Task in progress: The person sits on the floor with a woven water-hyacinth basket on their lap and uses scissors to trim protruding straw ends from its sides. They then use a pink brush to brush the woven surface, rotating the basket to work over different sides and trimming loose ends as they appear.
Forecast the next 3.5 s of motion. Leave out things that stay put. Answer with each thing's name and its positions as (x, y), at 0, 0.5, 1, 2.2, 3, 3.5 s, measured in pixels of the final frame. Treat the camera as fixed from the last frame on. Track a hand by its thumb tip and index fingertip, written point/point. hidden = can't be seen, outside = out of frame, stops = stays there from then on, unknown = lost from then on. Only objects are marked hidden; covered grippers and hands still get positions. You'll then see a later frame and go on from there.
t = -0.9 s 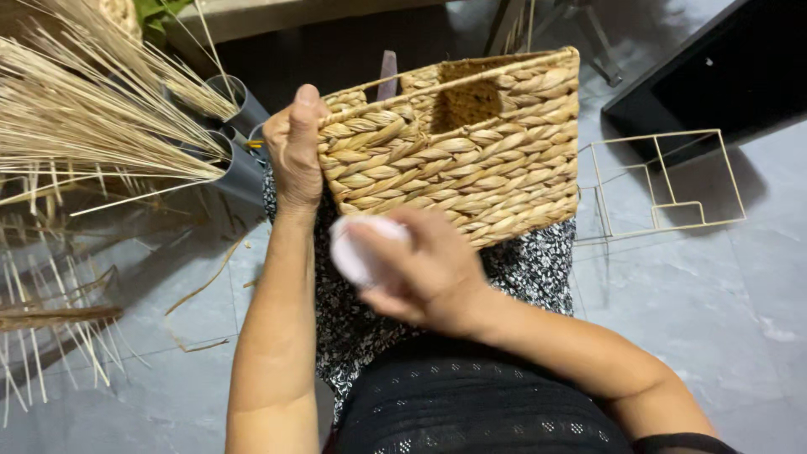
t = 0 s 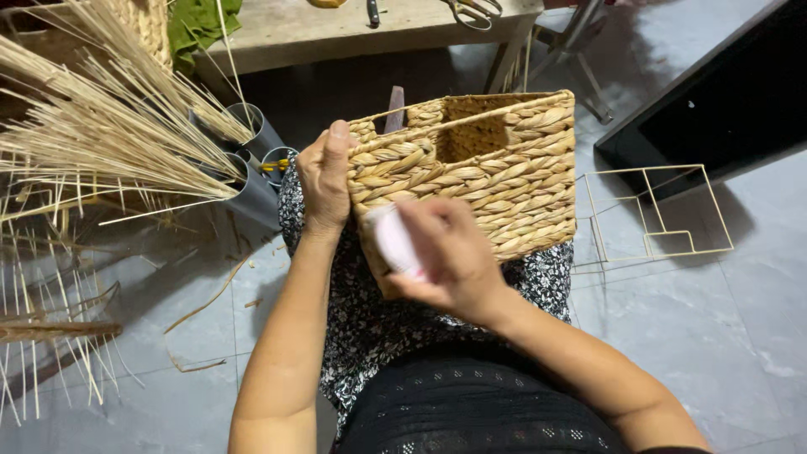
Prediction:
pink brush: (400, 242) (427, 236) (427, 235) (424, 231) (456, 241) (535, 206)
right hand: (389, 280)/(400, 204) (416, 269)/(439, 195) (413, 272)/(440, 196) (415, 262)/(445, 193) (448, 269)/(477, 214) (511, 233)/(557, 170)

